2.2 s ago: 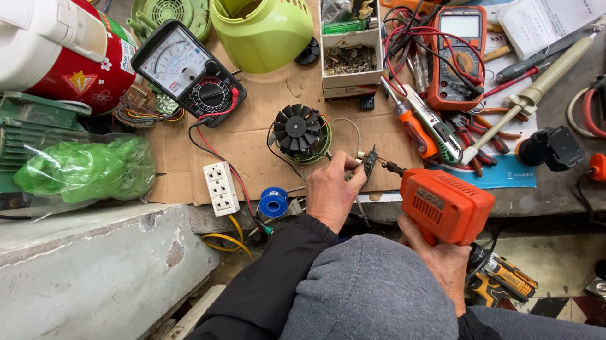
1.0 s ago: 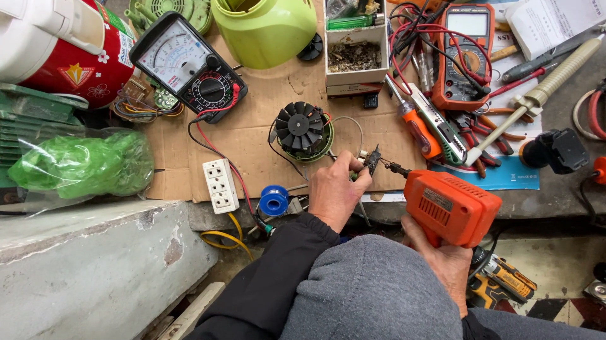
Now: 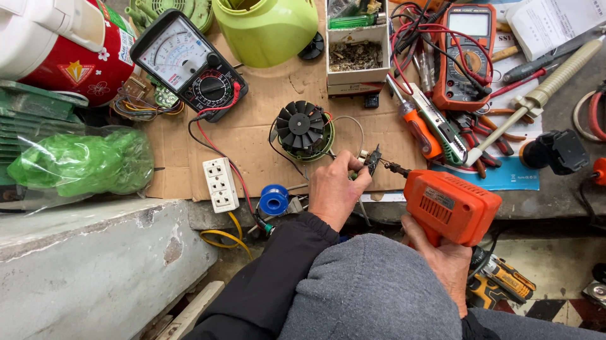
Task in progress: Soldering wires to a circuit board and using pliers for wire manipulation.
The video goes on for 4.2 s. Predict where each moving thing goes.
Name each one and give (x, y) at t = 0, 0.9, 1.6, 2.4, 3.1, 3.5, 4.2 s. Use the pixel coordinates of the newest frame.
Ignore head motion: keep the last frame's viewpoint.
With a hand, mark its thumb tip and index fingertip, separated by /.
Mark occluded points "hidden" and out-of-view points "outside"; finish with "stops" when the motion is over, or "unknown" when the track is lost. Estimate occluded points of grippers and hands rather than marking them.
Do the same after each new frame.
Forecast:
right hand: (406, 226)/(423, 210) (405, 226)/(423, 210) (405, 227)/(420, 212) (404, 226)/(418, 213) (414, 226)/(444, 199) (409, 229)/(430, 207) (407, 228)/(423, 212)

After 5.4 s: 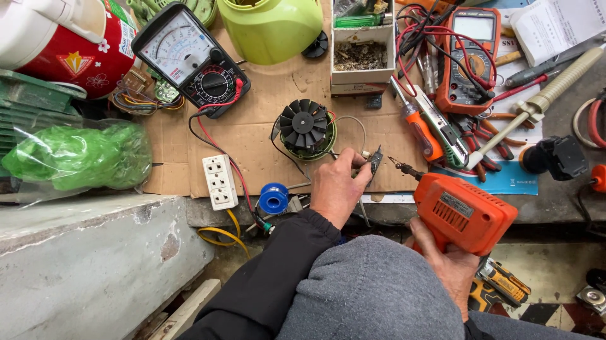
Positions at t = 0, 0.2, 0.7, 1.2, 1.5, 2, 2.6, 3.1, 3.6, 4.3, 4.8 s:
orange soldering gun: (463, 212) (460, 212) (454, 211) (452, 211) (452, 211) (452, 210) (468, 212) (491, 210) outside (549, 216) (484, 220)
small dark circuit board with switch buttons: (374, 161) (374, 161) (375, 160) (375, 160) (374, 161) (374, 160) (374, 161) (369, 171) (369, 171) (369, 171) (362, 171)
left hand: (365, 168)/(358, 168) (366, 168)/(359, 168) (366, 167)/(359, 168) (367, 168)/(360, 168) (366, 167)/(359, 168) (367, 167)/(360, 167) (363, 165)/(358, 165) (247, 160)/(246, 162) (160, 133)/(161, 131) (336, 325)/(338, 292) (366, 183)/(350, 167)
right hand: (417, 228)/(437, 213) (415, 229)/(436, 212) (412, 229)/(426, 216) (410, 229)/(425, 215) (410, 229)/(425, 215) (410, 228)/(423, 217) (419, 226)/(432, 216) (442, 223)/(445, 217) outside (533, 232)/(512, 232) (463, 242)/(451, 243)

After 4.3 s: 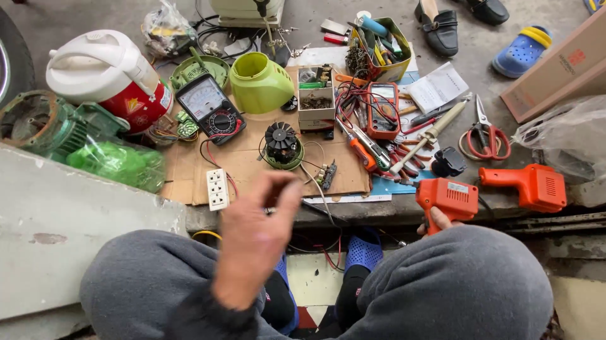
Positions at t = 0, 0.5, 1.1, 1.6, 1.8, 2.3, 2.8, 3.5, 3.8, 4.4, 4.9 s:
orange soldering gun: (448, 199) (419, 219) (410, 205) (409, 199) (407, 190) (402, 190) (397, 189) stops
left hand: (293, 193)/(295, 185) (329, 193)/(316, 182) (329, 193)/(324, 182) (331, 185)/(327, 169) (331, 185)/(329, 173) (334, 179)/(331, 175) (332, 174)/(330, 174) (334, 176)/(331, 174) stops
right hand: (440, 210)/(433, 218) (408, 236)/(402, 242) (389, 224)/(386, 227) (388, 218)/(389, 215) (387, 211)/(388, 210) (382, 210)/(387, 204) (377, 208)/(381, 203) stops

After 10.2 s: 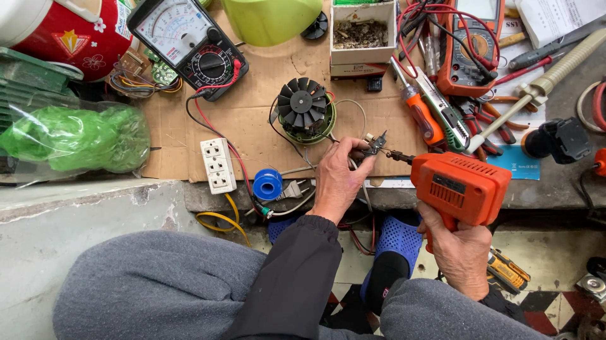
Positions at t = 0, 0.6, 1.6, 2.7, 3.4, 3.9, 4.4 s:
orange soldering gun: (459, 186) (461, 186) (457, 187) (488, 197) (492, 208) (488, 206) (486, 206)
left hand: (370, 159)/(364, 149) (369, 161)/(364, 149) (368, 160)/(362, 149) (365, 167)/(361, 151) (364, 164)/(361, 148) (358, 155)/(360, 145) (358, 152)/(360, 145)
right hand: (423, 213)/(431, 202) (423, 211)/(432, 199) (423, 212)/(430, 202) (452, 217)/(458, 204) (466, 223)/(463, 212) (463, 223)/(460, 209) (460, 222)/(451, 216)

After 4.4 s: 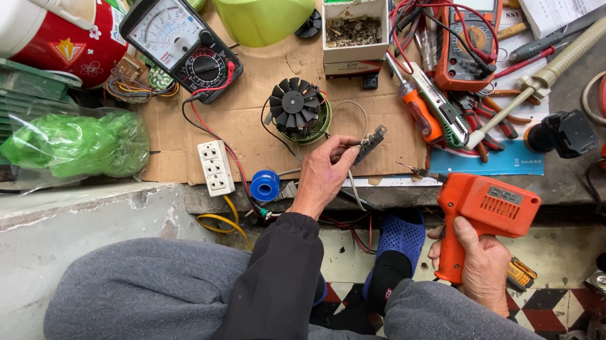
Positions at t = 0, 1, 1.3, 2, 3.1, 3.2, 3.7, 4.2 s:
orange soldering gun: (488, 205) (487, 205) (495, 204) (480, 196) (465, 192) stops
small dark circuit board with switch buttons: (368, 144) (378, 152) (379, 152) (372, 150) stops
left hand: (355, 152)/(358, 145) (362, 160)/(366, 151) stops
right hand: (461, 222)/(453, 215) (457, 222)/(453, 213) (456, 222)/(461, 210) (442, 218)/(449, 207) (429, 216)/(437, 203) stops

